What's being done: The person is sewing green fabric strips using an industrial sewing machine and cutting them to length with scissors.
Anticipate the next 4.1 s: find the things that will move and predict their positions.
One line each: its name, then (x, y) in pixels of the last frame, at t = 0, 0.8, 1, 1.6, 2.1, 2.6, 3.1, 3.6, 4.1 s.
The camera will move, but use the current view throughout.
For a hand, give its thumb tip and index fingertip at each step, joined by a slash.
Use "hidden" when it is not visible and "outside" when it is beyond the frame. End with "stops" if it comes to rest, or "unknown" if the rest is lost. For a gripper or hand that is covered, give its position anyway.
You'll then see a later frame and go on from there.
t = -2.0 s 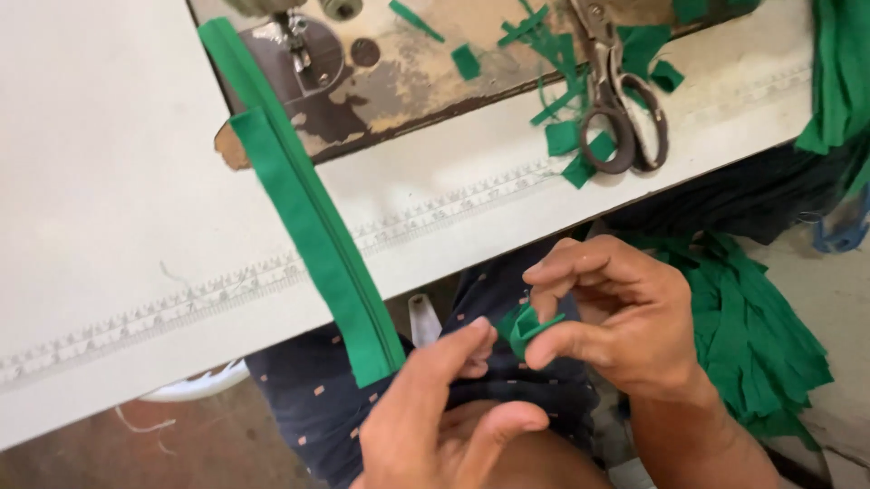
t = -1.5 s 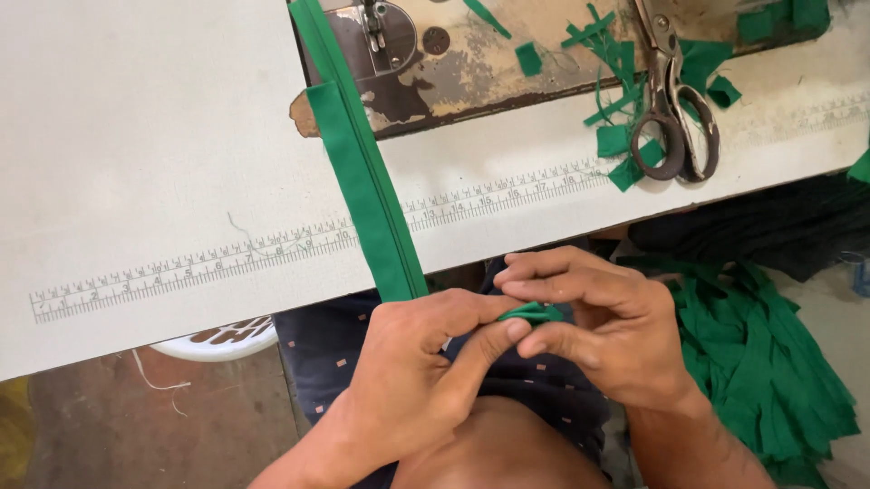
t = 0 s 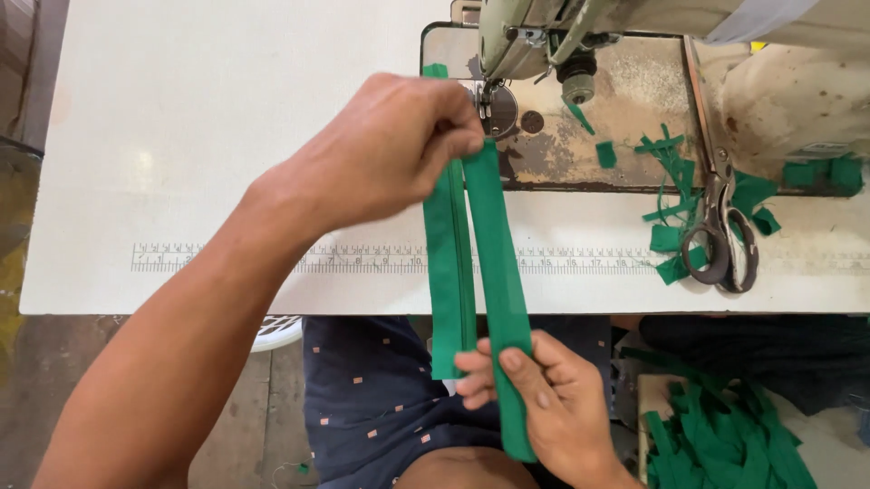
green zipper with fabric edging: (446, 231) (448, 248) (446, 250) (443, 256) (443, 256) (475, 231) (478, 205) (479, 201) (480, 208)
narrow green fabric strip: (502, 292) (481, 309) (477, 312) (470, 320) (463, 309) (508, 253) (501, 234) (502, 232) (504, 239)
left hand: (468, 135)/(455, 160) (479, 163)/(467, 175) (467, 170)/(463, 186) (461, 184)/(461, 194) (445, 187)/(456, 189) (497, 208)/(479, 144) (491, 218)/(472, 157) (490, 220)/(480, 171) (489, 220)/(484, 173)
right hand: (508, 354)/(496, 371) (474, 385)/(490, 396) (469, 388)/(486, 401) (459, 394)/(474, 410) (447, 378)/(464, 397) (502, 239)/(507, 173) (490, 238)/(488, 153) (490, 234)/(487, 152) (492, 233)/(489, 145)

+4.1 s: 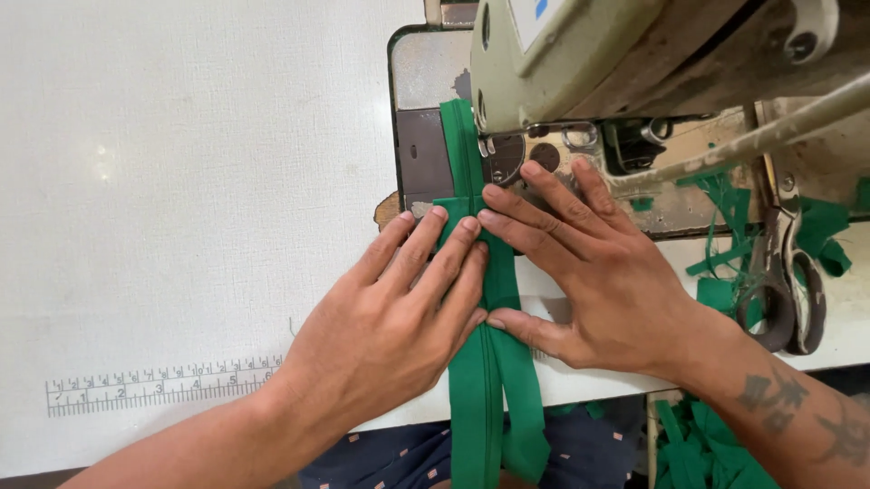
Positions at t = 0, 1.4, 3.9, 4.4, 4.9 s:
green zipper with fabric edging: (477, 296) (477, 260) (472, 266) stops
narrow green fabric strip: (511, 340) (518, 301) (514, 307) stops
left hand: (490, 312)/(480, 249) (491, 265)/(486, 195) (513, 301)/(502, 221) (505, 291)/(492, 214) (505, 298)/(493, 217)
right hand: (494, 317)/(483, 213) (509, 280)/(505, 175) outside outside (866, 255)/outside

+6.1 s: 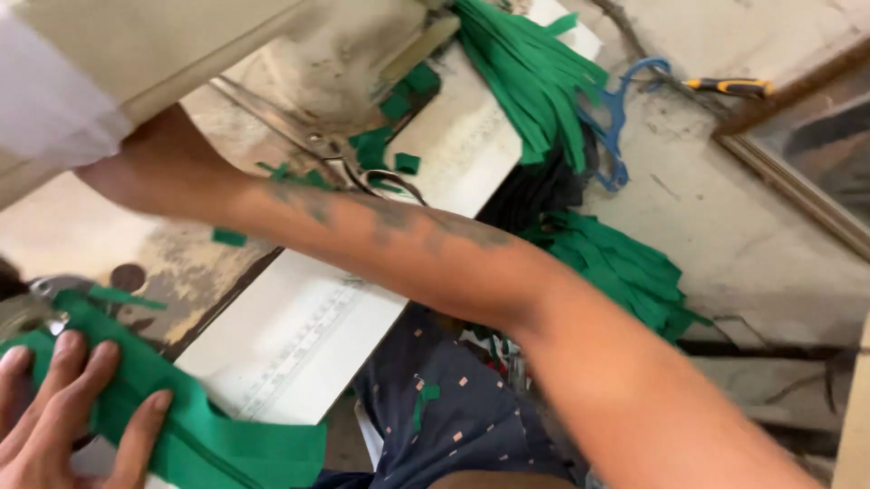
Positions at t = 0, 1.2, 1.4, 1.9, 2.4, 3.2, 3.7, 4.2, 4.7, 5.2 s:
green zipper with fabric edging: hidden (90, 415) (92, 414) (93, 412) (117, 412) (75, 378) (62, 374) (42, 390) (54, 381) (58, 375)
narrow green fabric strip: hidden (187, 409) (184, 410) (179, 418) (183, 415) (133, 377) (139, 364) (116, 379) (123, 373) (122, 367)
right hand: (92, 256)/(92, 228) outside outside (213, 437)/(111, 395) (226, 447)/(124, 397) (180, 404)/(81, 365) (261, 476)/(182, 429) outside/(273, 439) (266, 484)/(261, 443) (232, 443)/(140, 413)

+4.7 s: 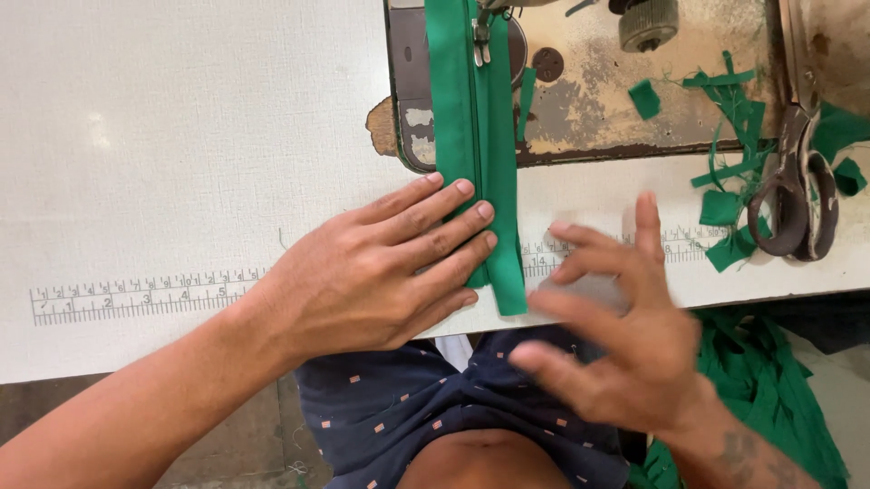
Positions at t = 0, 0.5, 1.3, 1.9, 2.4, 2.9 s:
green zipper with fabric edging: (459, 102) (457, 100) (448, 12) (454, 16) (451, 15) (451, 22)
narrow green fabric strip: (502, 143) (498, 135) (494, 52) (500, 45) (496, 44) (492, 48)
left hand: (480, 297)/(495, 238) (473, 258)/(483, 186) (450, 185)/(467, 148) (474, 211)/(491, 160) (477, 227)/(495, 164) (473, 88)/outside
right hand: (511, 331)/(541, 299) (482, 268)/(485, 186) (490, 219)/(482, 130) (499, 274)/(512, 216) (490, 253)/(496, 153) (475, 267)/(476, 177)

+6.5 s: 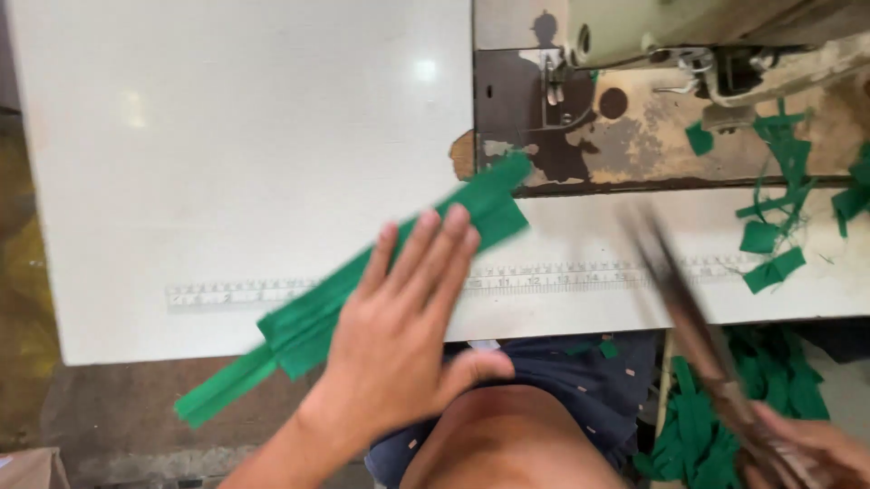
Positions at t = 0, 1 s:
green zipper with fabric edging: (356, 288) (407, 291)
narrow green fabric strip: (405, 283) (453, 295)
large metal scissors: (710, 360) (734, 244)
left hand: (516, 365)/(472, 231) (562, 366)/(519, 240)
right hand: (786, 421)/(761, 427) (634, 375)/(647, 298)

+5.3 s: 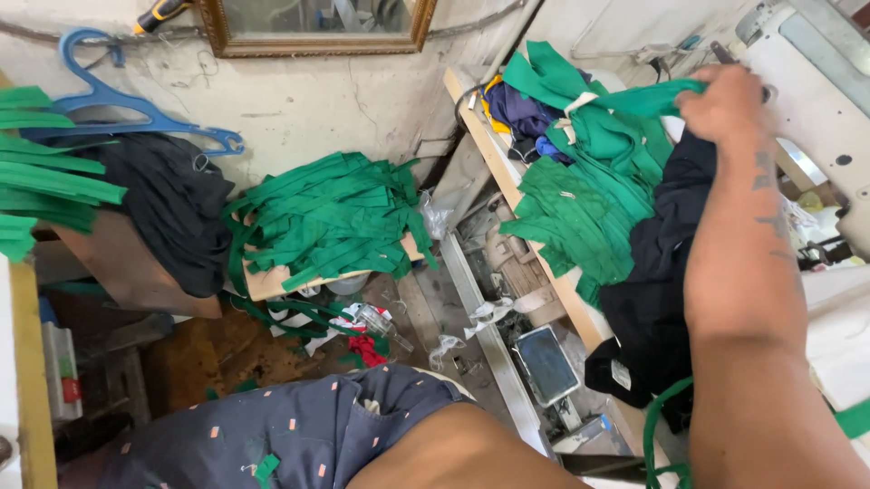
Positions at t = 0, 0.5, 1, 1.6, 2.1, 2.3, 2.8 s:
stack of wide green fabric pieces: (650, 99) (562, 218) outside outside hidden hidden hidden

